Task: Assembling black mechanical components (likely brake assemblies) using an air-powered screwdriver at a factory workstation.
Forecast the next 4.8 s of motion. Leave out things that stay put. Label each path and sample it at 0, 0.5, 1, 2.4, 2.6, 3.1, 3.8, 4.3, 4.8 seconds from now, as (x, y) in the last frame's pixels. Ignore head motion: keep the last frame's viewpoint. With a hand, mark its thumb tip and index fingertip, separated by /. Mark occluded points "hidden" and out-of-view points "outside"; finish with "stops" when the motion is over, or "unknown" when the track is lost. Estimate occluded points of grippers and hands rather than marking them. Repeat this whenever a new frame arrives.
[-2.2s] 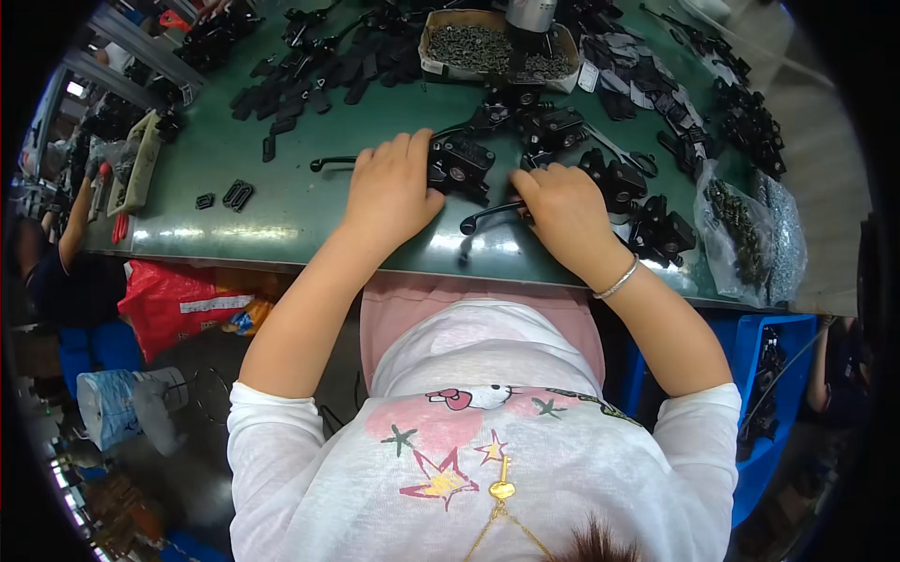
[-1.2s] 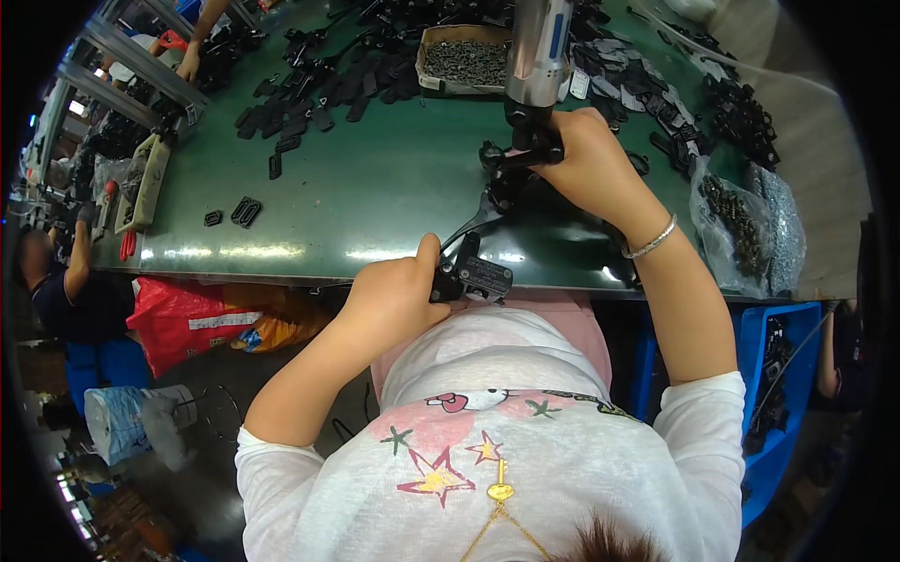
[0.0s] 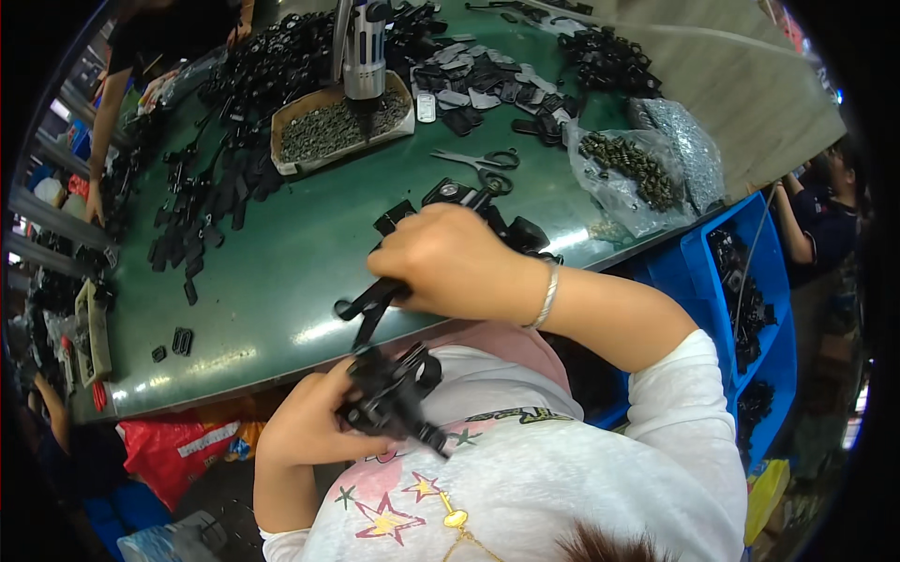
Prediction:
pair of black brake lever assemblies: (394, 393) (550, 75) hidden hidden hidden hidden hidden hidden hidden
bunch of black brake lever assemblies: (450, 236) (647, 59) (618, 66) hidden hidden hidden hidden hidden hidden
silver and blue air screwdriver: (366, 56) (366, 56) (366, 56) (386, 86) (398, 87) (360, 90) (362, 89) (365, 79) (377, 92)
bunch of black brake lever assemblies: hidden hidden hidden hidden (352, 59) (310, 81) (321, 105) (324, 95) (276, 119)
left hand: (387, 455)/(378, 371) (578, 102)/(559, 129) (475, 278)/(484, 258) (397, 153)/(353, 120) (411, 154)/(368, 119) (376, 149)/(330, 121) (384, 151)/(336, 122) (393, 141)/(340, 116) (398, 156)/(350, 123)
right hand: (404, 294)/(396, 278) (658, 0)/(672, 8) (644, 83)/(628, 69) (319, 75)/(334, 68) (306, 51)/(317, 53) (271, 60)/(282, 63) (284, 85)/(303, 78) (299, 69)/(306, 71) (229, 79)/(233, 70)

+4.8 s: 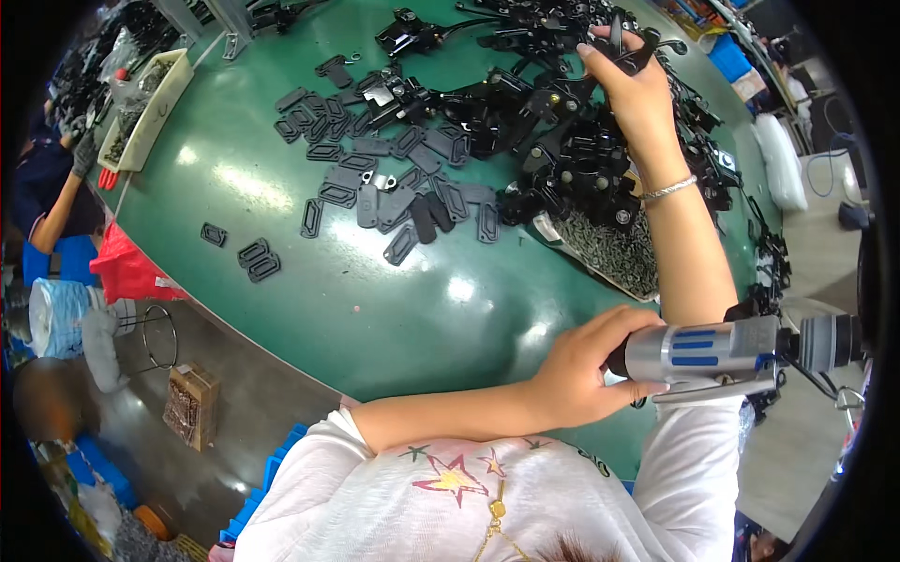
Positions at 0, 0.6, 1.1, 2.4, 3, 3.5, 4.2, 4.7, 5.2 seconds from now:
silver and blue air screwdriver: (696, 350) (700, 358) (651, 387) (688, 449) stops
bunch of black brake lever assemblies: (579, 148) (698, 199) (647, 431) (606, 453) (597, 404) (553, 403) (517, 398) (506, 392) (510, 395)
left hand: (646, 393)/(655, 324) (645, 396)/(652, 335) (580, 428)/(548, 320) (545, 431)/(566, 425) (559, 432)/(588, 414) (507, 463)/(522, 429) (480, 452)/(498, 415) (469, 451)/(491, 402) (478, 449)/(500, 414)
right hand: (589, 50)/(593, 40) (801, 127)/(802, 121) (729, 392)/(738, 388) (529, 518)/(539, 521) (544, 549)/(553, 533) (671, 443)/(679, 434) (686, 458)/(694, 448) (595, 496)/(605, 496) (595, 493)/(607, 489)

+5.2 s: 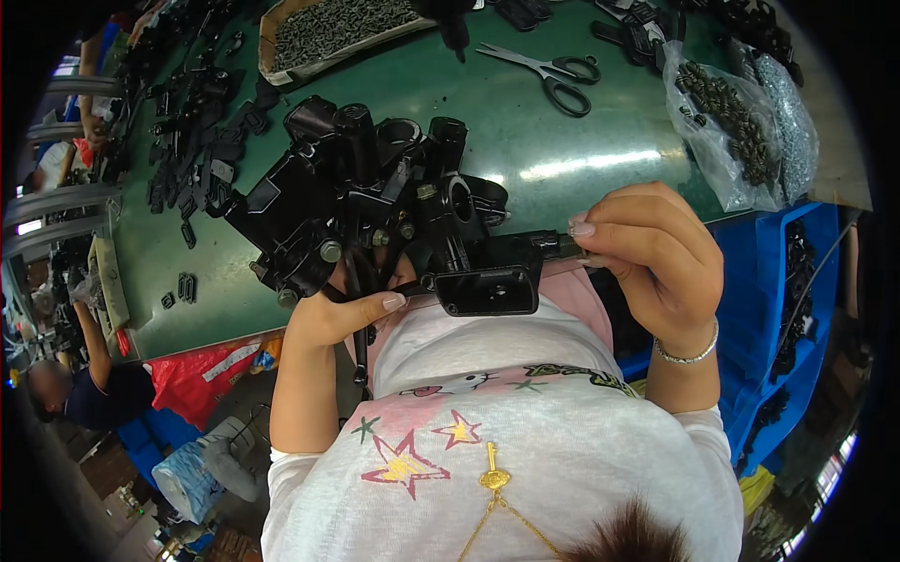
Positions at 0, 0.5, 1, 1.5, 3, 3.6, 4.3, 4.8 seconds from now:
brass-colored bolt with washers: (570, 246) (583, 228) (583, 234) (583, 239) (580, 226) (583, 236) stops
left hand: (396, 300)/(396, 246) (397, 299)/(394, 264) (399, 295)/(392, 263) (402, 300)/(398, 270) (407, 294)/(405, 264) (401, 302)/(398, 272) (401, 303)/(399, 277) (402, 299)/(401, 266)
right hand: (584, 258)/(588, 235) (578, 245)/(576, 209) (560, 230)/(562, 204) (591, 236)/(573, 223) (588, 238)/(584, 213) (578, 249)/(581, 216) (574, 255)/(580, 215) (575, 259)/(589, 218)

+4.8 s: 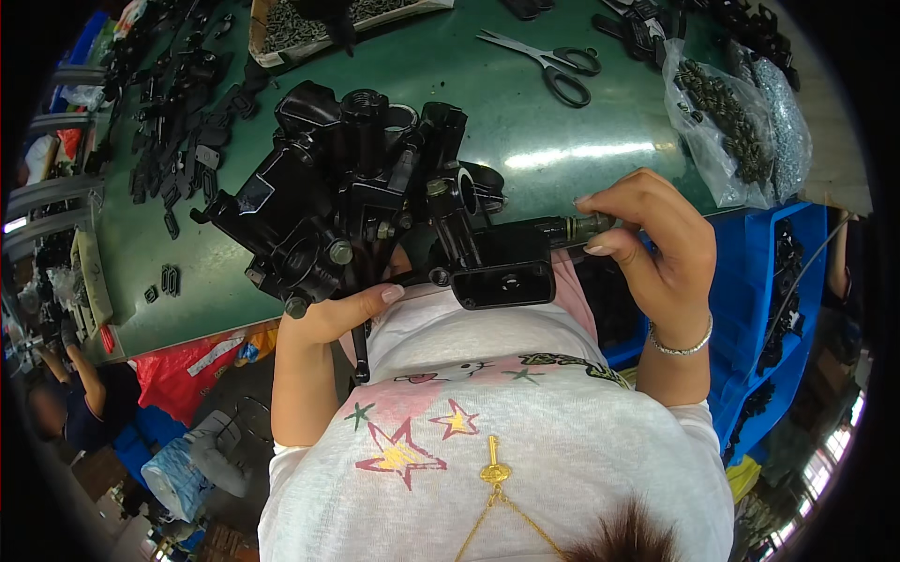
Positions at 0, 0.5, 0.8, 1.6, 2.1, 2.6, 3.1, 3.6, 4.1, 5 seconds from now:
bunch of black brake lever assemblies: (373, 204) (376, 207) (371, 205) (336, 170) (359, 185) (361, 195) (365, 196) (370, 203) (370, 206) (363, 208)
brass-colored bolt with washers: hidden hidden hidden hidden hidden (581, 213) (585, 218) (586, 229) (586, 230) (568, 234)
left hand: (396, 287)/(394, 253) (396, 294)/(393, 262) (393, 295)/(390, 262) (368, 268)/(367, 230) (379, 281)/(370, 221) (385, 289)/(381, 250) (387, 296)/(383, 255) (388, 297)/(386, 248) (391, 299)/(392, 262) (390, 300)/(388, 255)
right hand: (578, 248)/(593, 208) (567, 229)/(596, 228) (553, 222)/(574, 210) (733, 142)/(738, 127) (722, 121)/(723, 109) (589, 232)/(595, 206) (594, 235)/(601, 208) (586, 253)/(598, 214) (580, 257)/(596, 215) (569, 198)/(584, 220)

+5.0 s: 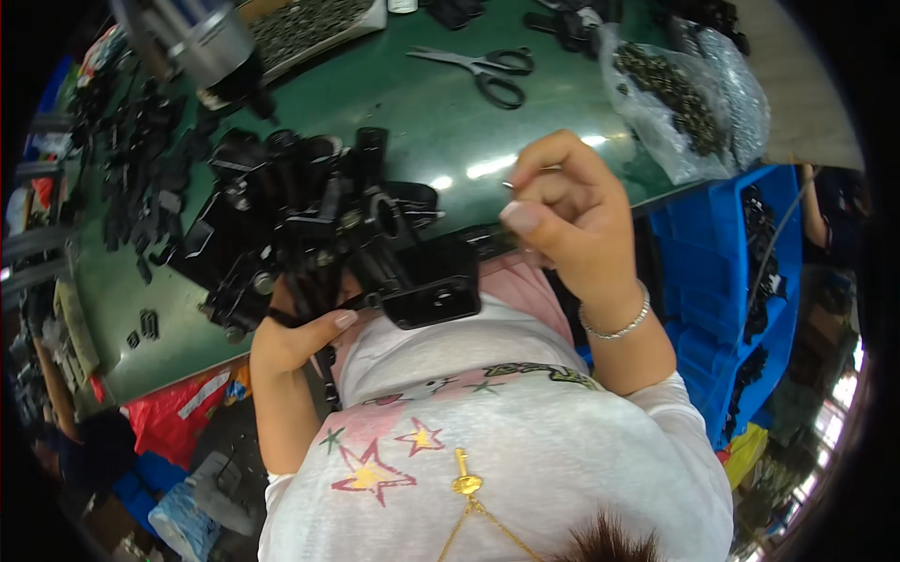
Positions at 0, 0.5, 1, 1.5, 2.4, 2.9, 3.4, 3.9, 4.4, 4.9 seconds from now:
bunch of black brake lever assemblies: (316, 236) (313, 231) (341, 226) (352, 242) (354, 290) (355, 292) (344, 278) (370, 253) (381, 244) (397, 248)
brass-colored bolt with washers: (509, 236) (498, 218) (529, 213) (554, 241) (559, 306) (555, 308) (534, 305) (544, 270) stops
brass-colored bolt with washers: hidden hidden hidden (471, 112) (444, 165) (451, 164) (455, 164) (458, 163) (478, 158) (491, 161)
brass-colored bolt with washers: hidden hidden hidden hidden hidden hidden hidden hidden (535, 120) (493, 153)
left hand: (351, 323)/(346, 279) (345, 315)/(337, 272) (359, 313)/(359, 285) (363, 322)/(362, 284) (356, 354)/(354, 302) (342, 369)/(334, 311) (350, 347)/(344, 278) (358, 331)/(363, 281) (370, 317)/(375, 294) (376, 327)/(381, 295)
right hand: (504, 201)/(525, 220) (491, 230)/(505, 205) (630, 86)/(636, 84) (483, 121)/(452, 91) (458, 181)/(439, 154) (438, 193)/(484, 166) (426, 183)/(460, 173) (641, 91)/(643, 82) (535, 117)/(520, 88) (506, 172)/(490, 132)

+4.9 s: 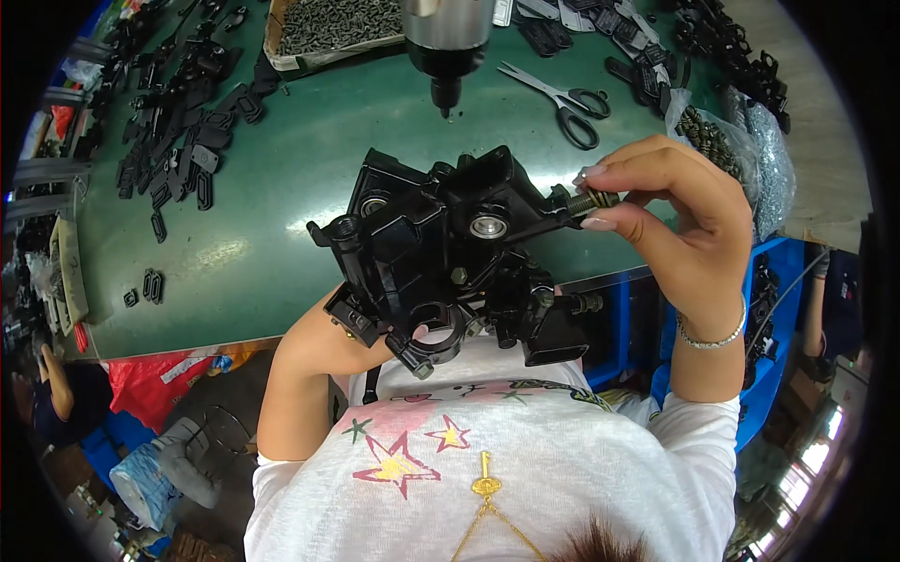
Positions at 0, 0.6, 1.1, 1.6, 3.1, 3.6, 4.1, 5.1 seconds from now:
bunch of black brake lever assemblies: (450, 260) (429, 265) (419, 259) (461, 253) (490, 247) (482, 254) (456, 252) (451, 232)
brass-colored bolt with washers: (589, 302) (578, 306) (571, 303) (589, 303) (629, 200) (606, 262) (589, 300) (583, 289)
brass-colored bolt with washers: (592, 201) (561, 203) (526, 192) (599, 194) hidden hidden (592, 192) (500, 104)
brass-colored bolt with washers: hidden hidden hidden hidden (393, 216) (513, 180) (344, 196) (479, 211)
left hand: (415, 335)/(426, 304) (394, 336)/(405, 292) (383, 325)/(390, 301) (418, 327)/(420, 303) (431, 330)/(440, 257) (428, 332)/(435, 266) (402, 332)/(413, 305) (420, 328)/(410, 251)
right hand: (596, 220)/(597, 183) (560, 222)/(583, 203) (693, 125)/(695, 138) (692, 147)/(705, 145) (417, 257)/(384, 192) (382, 258)/(400, 179) (727, 131)/(719, 176) (692, 154)/(669, 106)

